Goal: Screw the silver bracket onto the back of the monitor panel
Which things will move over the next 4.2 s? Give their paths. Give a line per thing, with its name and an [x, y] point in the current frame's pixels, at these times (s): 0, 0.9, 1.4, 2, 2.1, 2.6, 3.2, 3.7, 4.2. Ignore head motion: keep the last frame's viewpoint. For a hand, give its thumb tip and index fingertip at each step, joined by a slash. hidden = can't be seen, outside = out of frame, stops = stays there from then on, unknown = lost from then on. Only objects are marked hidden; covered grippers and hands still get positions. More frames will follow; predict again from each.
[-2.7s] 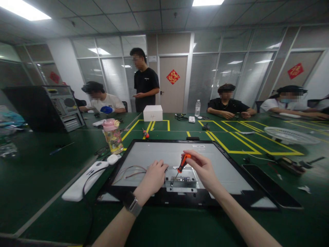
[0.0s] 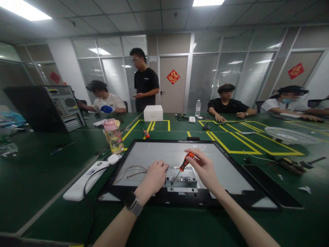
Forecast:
right hand: [188, 156]/[184, 151] [188, 160]/[183, 158] [189, 157]/[183, 153] [189, 156]/[182, 150] [189, 156]/[182, 150] [186, 158]/[182, 151] [191, 156]/[183, 149] [189, 156]/[184, 154] [189, 157]/[183, 154]

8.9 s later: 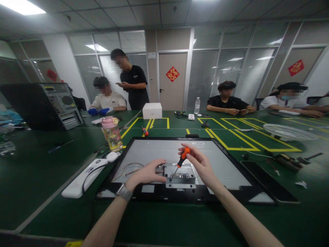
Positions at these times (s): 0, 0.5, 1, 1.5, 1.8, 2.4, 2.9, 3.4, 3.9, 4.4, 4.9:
orange and black screwdriver: [181, 161] [196, 157] [196, 158] [195, 159] [195, 160] [194, 158] [197, 161] stops
right hand: [187, 154]/[182, 145] [198, 146]/[197, 141] [195, 147]/[195, 143] [194, 150]/[193, 145] [194, 150]/[193, 145] [199, 145]/[195, 144] [203, 147]/[200, 149] [202, 147]/[196, 146] [200, 149]/[195, 146] stops

